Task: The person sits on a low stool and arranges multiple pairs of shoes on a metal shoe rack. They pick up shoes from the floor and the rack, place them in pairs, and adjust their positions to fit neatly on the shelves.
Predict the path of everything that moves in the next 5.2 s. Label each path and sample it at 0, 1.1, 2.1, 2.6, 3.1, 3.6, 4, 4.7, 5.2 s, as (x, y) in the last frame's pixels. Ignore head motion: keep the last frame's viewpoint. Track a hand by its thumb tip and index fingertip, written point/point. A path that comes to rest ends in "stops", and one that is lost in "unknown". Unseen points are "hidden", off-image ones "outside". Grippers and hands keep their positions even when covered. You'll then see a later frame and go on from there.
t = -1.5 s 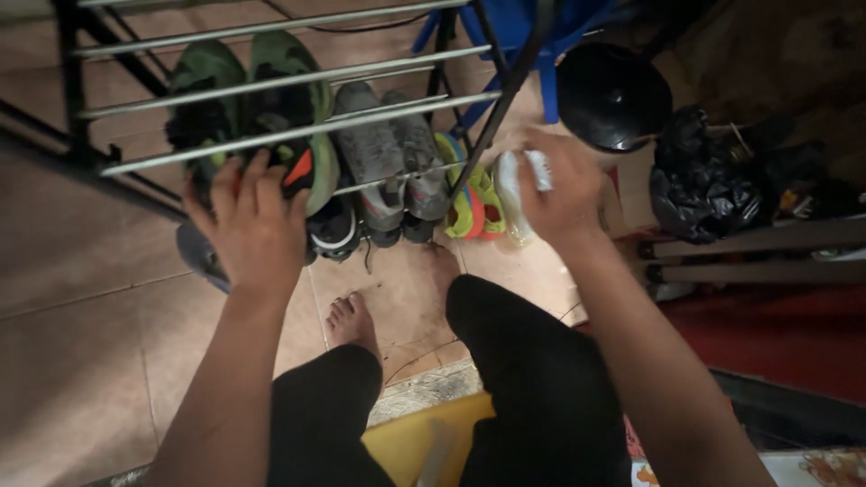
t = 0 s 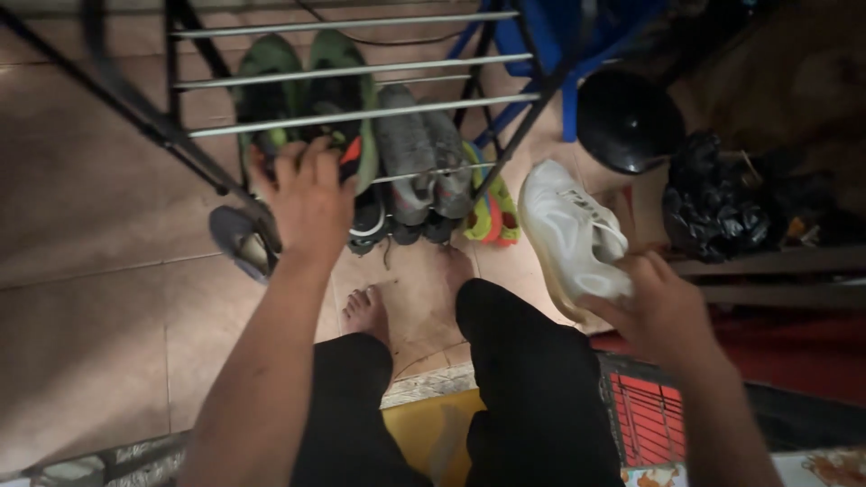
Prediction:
white sneaker: (571, 241) (416, 105) (413, 103) (411, 102) (412, 97) (416, 111) stops
white sneaker: hidden (567, 197) (567, 197) (567, 197) (567, 197) (567, 197) (567, 197) (563, 211) (611, 258)
left hand: (351, 183)/(333, 154) (356, 178)/(334, 149) (360, 171)/(347, 128) (358, 166)/(350, 137) (360, 168)/(351, 138) (366, 179)/(358, 141) (387, 168)/(345, 141) (385, 162)/(346, 136) (391, 177)/(375, 118)
right hand: (583, 307)/(619, 274) (399, 168)/(428, 140) (411, 169)/(435, 111) (410, 166)/(443, 111) (408, 177)/(407, 115) (511, 203)/(513, 181) (563, 234)/(610, 208) (576, 234)/(595, 234) (662, 283)/(684, 270)

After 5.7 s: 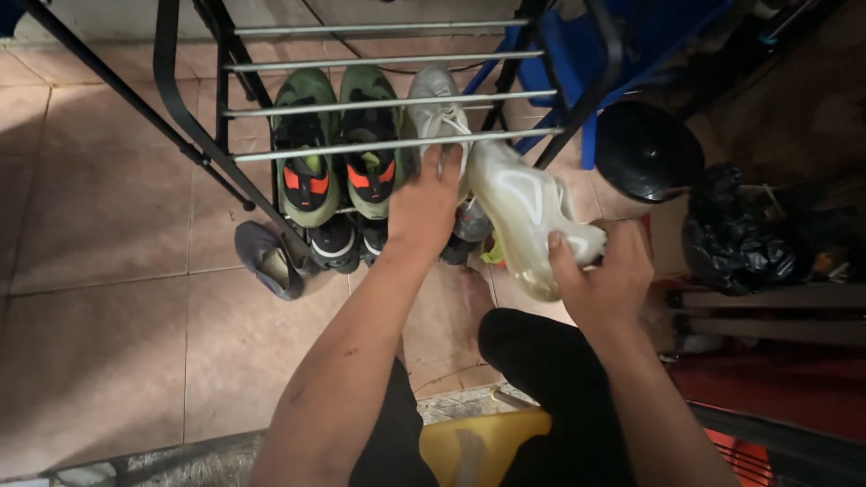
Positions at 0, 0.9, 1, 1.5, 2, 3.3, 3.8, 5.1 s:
white sneaker: (528, 219) (495, 140) (495, 139) (489, 127) (504, 149) stops
neon yellow running shoe: (492, 252) (492, 252) (492, 252) (492, 252) (492, 252) (492, 252) (492, 252) (712, 210)
left hand: (441, 198)/(454, 146) (440, 203)/(463, 149) (437, 204)/(461, 149) (438, 200)/(461, 146) (439, 197)/(436, 170) (391, 194)/(323, 138) (402, 197)/(321, 143) (394, 203)/(328, 140)
right hand: (557, 234)/(589, 229) (477, 195)/(531, 153) (488, 192)/(529, 153) (486, 185)/(516, 145) (517, 188)/(540, 143) (605, 144)/(635, 110) (483, 261)/(517, 225) (679, 319)/(777, 293)

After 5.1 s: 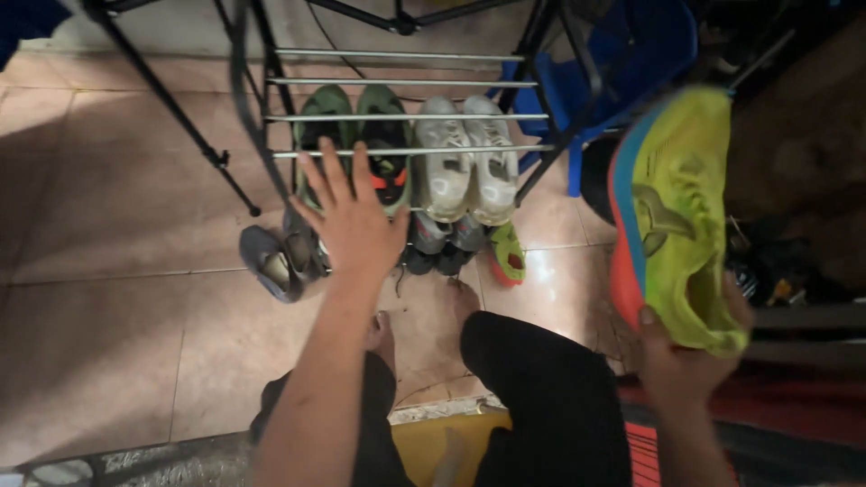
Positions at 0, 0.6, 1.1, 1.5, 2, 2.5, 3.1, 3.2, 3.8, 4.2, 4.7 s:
neon yellow running shoe: (677, 216) (488, 96) (458, 94) (468, 100) (468, 100) (468, 100) (468, 100) (468, 100) (468, 100) (468, 100) (479, 81)
neon yellow running shoe: (506, 253) (506, 253) (506, 253) (506, 253) (512, 252) (533, 233) (635, 157) (606, 126) (547, 81) (549, 83) (560, 83)
left hand: (408, 202)/(357, 143) (394, 197)/(358, 145) (405, 191)/(369, 143) (419, 185)/(376, 136) (417, 181)/(377, 155) (422, 179)/(379, 139) (407, 189)/(375, 146) (405, 187)/(376, 147) (405, 190)/(377, 146) (415, 187)/(379, 142) (524, 155)/(486, 120)
right hand: (651, 309)/(728, 283) (479, 147)/(526, 119) (455, 157)/(515, 94) (569, 216)/(590, 203) (501, 272)/(529, 261) (534, 265)/(548, 250) (689, 236)/(745, 216) (667, 179)/(726, 155) (558, 115)/(610, 115) (536, 145)/(600, 119) (538, 148)/(603, 121)

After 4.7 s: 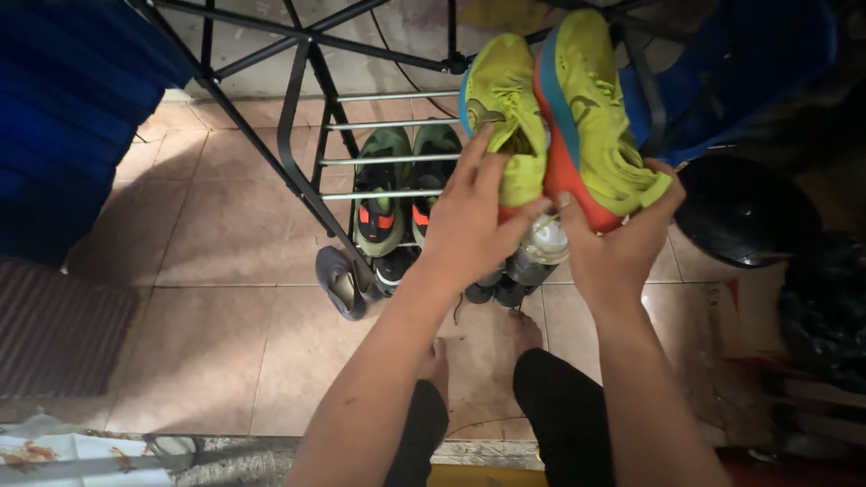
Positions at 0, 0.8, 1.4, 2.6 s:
neon yellow running shoe: (505, 122) (490, 134) (492, 133) (496, 137)
neon yellow running shoe: (593, 122) (573, 133) stops
left hand: (546, 203)/(509, 163) (537, 224)/(484, 148) (523, 245)/(465, 168) (527, 247)/(470, 170)
right hand: (564, 195)/(642, 165) (540, 205)/(638, 138) (537, 267)/(624, 211) (510, 352)/(562, 317)

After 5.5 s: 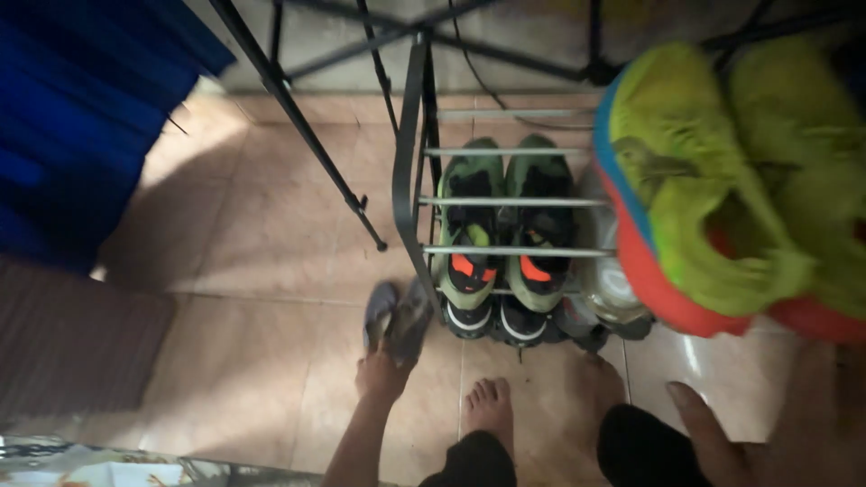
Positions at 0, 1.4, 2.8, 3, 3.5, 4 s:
pair of grey slip-on shoes: (398, 325) (608, 455) (532, 189) (529, 189) (517, 180) (514, 173)
left hand: (416, 359)/(386, 337) outside (581, 322)/(509, 239) (583, 337)/(546, 241) (519, 298)/(528, 210) (571, 310)/(571, 249)
right hand: (673, 391)/(821, 299) (755, 395)/outside (733, 382)/outside (729, 380)/outside (726, 377)/outside (723, 377)/outside

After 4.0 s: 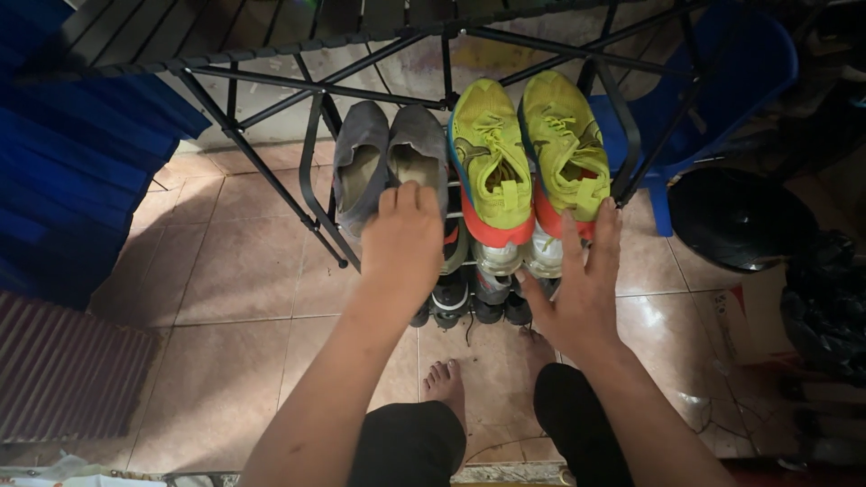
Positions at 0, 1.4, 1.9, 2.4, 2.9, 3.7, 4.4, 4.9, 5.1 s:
left hand: (431, 246)/(420, 204) (440, 225)/(389, 191) (432, 237)/(394, 206) (454, 278)/(392, 226) (468, 302)/(410, 243) (478, 289)/(421, 232) (481, 280)/(414, 225) (472, 273)/(417, 221) (470, 269)/(414, 219)
right hand: (518, 269)/(565, 210) (478, 255)/(498, 207) (474, 247)/(498, 200) (512, 271)/(495, 236) (513, 280)/(496, 238) (494, 276)/(494, 233) (551, 265)/(577, 226) (536, 202)/(599, 148) (537, 203)/(616, 157)

